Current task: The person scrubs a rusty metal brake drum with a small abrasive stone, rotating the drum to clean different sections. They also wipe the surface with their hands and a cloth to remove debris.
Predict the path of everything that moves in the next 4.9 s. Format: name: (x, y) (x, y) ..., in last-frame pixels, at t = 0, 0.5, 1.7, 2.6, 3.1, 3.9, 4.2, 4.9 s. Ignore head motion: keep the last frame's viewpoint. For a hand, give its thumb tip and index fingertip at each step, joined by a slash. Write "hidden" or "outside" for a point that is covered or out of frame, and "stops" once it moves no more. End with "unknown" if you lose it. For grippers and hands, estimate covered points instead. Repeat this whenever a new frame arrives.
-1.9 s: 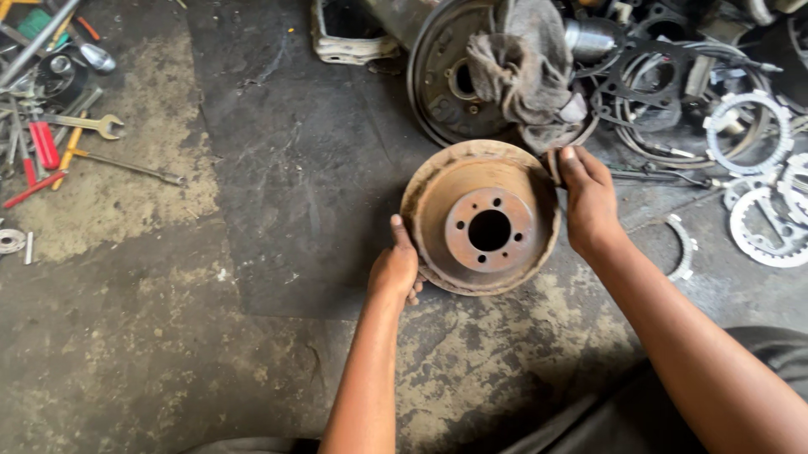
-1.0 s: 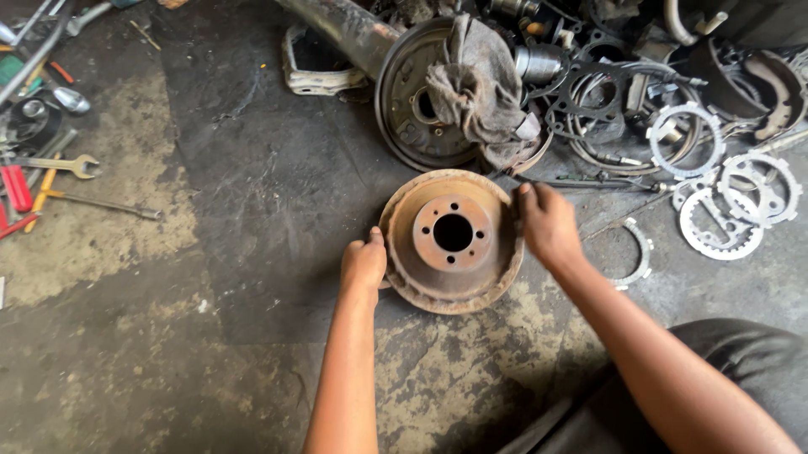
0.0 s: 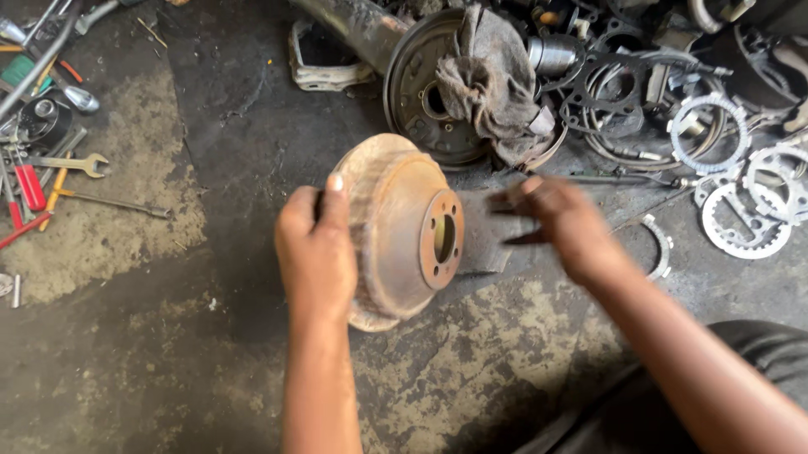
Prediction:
rusty metal brake drum: (394, 232) (423, 219) (417, 219) (395, 223) (373, 226) (379, 226) (395, 223) (413, 221)
small dark abrasive stone: (516, 198) (631, 145) (605, 157) (592, 162) (585, 165) (586, 164) (579, 164) (564, 175)
left hand: (333, 178)/(346, 212) (374, 166)/(377, 201) (395, 186)/(400, 209) (353, 174)/(370, 200) (312, 183)/(326, 189) (297, 181)/(325, 227) (331, 179)/(346, 227) (366, 178)/(380, 210)
right hand: (538, 177)/(516, 197) (654, 127)/(612, 139) (624, 140)/(596, 148) (610, 145)/(588, 157) (601, 147)/(581, 162) (602, 148)/(579, 159) (593, 148)/(570, 158) (577, 159)/(556, 170)

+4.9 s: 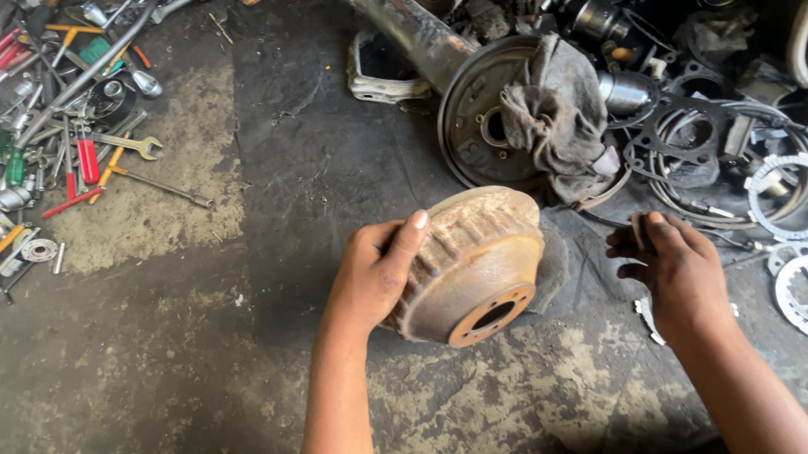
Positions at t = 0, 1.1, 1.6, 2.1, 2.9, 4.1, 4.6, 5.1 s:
rusty metal brake drum: (465, 266) (476, 271) (464, 269) (440, 290) (420, 281) (494, 289) (489, 280) (487, 275)
small dark abrasive stone: (639, 231) (625, 232) (631, 229) (623, 235) (621, 237) hidden (585, 253) (572, 241)
left hand: (421, 217)/(429, 246) (451, 230)/(436, 277) (409, 234)/(420, 268) (453, 245)/(397, 268) (413, 219)/(360, 266) (407, 221)/(432, 231) (402, 247)/(415, 250) (407, 242)/(407, 257)
right hand: (657, 215)/(630, 223) (641, 217)/(615, 225) (649, 216)/(620, 225) (640, 220)/(612, 231) (635, 222)/(611, 229) (595, 264)/(571, 260) (604, 243)/(580, 236) (586, 228)/(558, 221)

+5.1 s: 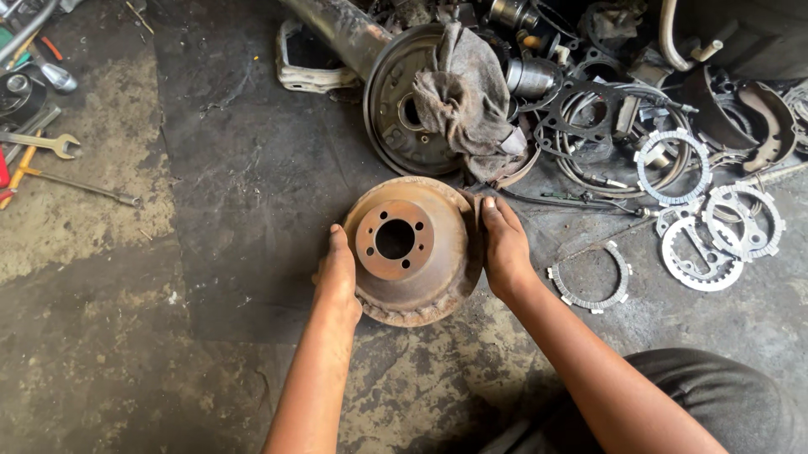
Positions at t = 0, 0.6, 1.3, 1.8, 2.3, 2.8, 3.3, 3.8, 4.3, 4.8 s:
rusty metal brake drum: (412, 251) (412, 246) (407, 244) (406, 243) (406, 247) (406, 249) (408, 260) (407, 267) (412, 257) (419, 265)
small dark abrasive stone: (480, 212) (481, 208) (455, 217) (447, 214) (447, 229) hidden hidden hidden hidden hidden
left hand: (334, 228)/(339, 244) (352, 226)/(339, 244) (446, 266)/(364, 195) (441, 279)/(371, 190) (441, 274)/(371, 190) (438, 279)/(383, 201) (440, 282)/(382, 210) (439, 288)/(384, 212) (442, 280)/(380, 199) (454, 288)/(391, 206)
right hand: (490, 199)/(468, 195) (489, 195)/(471, 194) (462, 227)/(456, 210) (456, 223)/(449, 209) (447, 259)/(448, 206) (435, 228)/(439, 184) (435, 228)/(434, 189) (421, 237)/(435, 200) (440, 231)/(447, 191) (445, 256)/(466, 219)

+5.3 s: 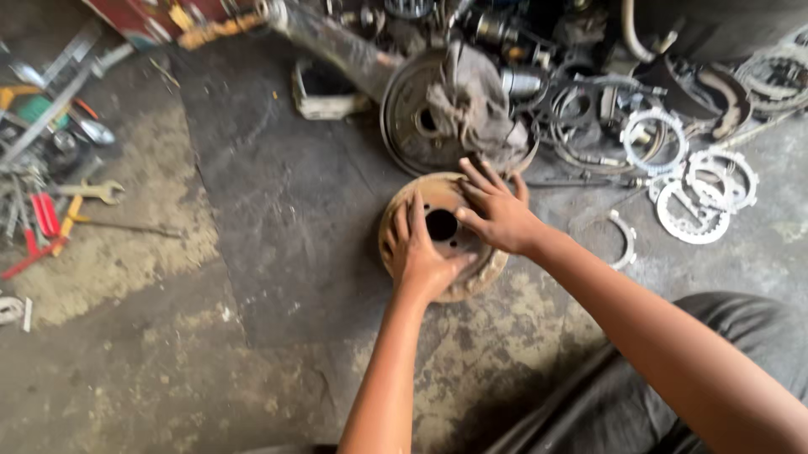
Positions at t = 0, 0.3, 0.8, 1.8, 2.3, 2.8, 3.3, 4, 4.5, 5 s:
left hand: (472, 254)/(412, 189) (469, 257)/(406, 190) (465, 245)/(399, 190) (458, 261)/(406, 191) (459, 268)/(411, 195) (463, 262)/(414, 193) (467, 263)/(414, 192) (472, 269)/(421, 196) (465, 268)/(416, 198) (471, 266)/(421, 195)
right hand: (457, 216)/(463, 180) (473, 257)/(478, 205) (466, 249)/(470, 203) (451, 249)/(471, 204) (459, 256)/(467, 217) (455, 250)/(473, 208) (465, 248)/(481, 209) (463, 214)/(476, 187) (464, 211)/(468, 193) (463, 230)/(475, 198)

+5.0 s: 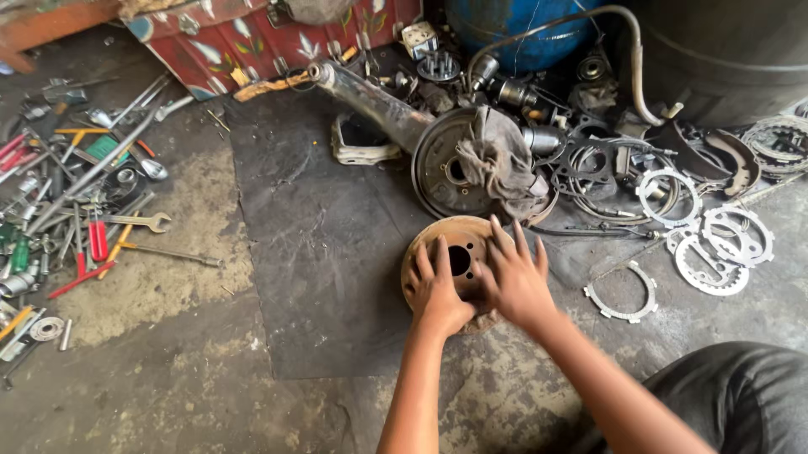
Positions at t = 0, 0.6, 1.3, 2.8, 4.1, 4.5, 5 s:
right hand: (478, 268)/(489, 237) (461, 243)/(463, 225) (454, 221)/(455, 208) (495, 250)/(493, 229) (499, 252)/(493, 229) (478, 233)/(478, 217) (478, 239)/(482, 217)

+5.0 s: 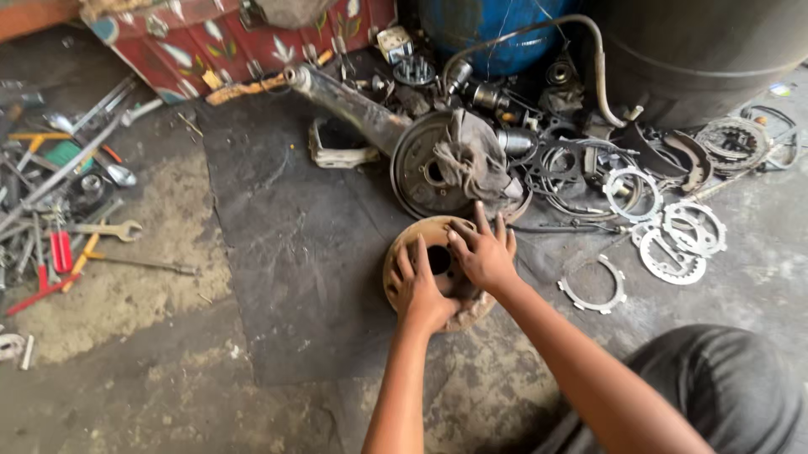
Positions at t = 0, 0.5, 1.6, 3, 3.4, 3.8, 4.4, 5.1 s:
right hand: (454, 245)/(457, 224) (452, 252)/(457, 231) (462, 283)/(467, 254) (444, 250)/(446, 228) (446, 240)/(450, 213) (457, 286)/(451, 260) (473, 286)/(466, 262) (472, 281)/(477, 250)

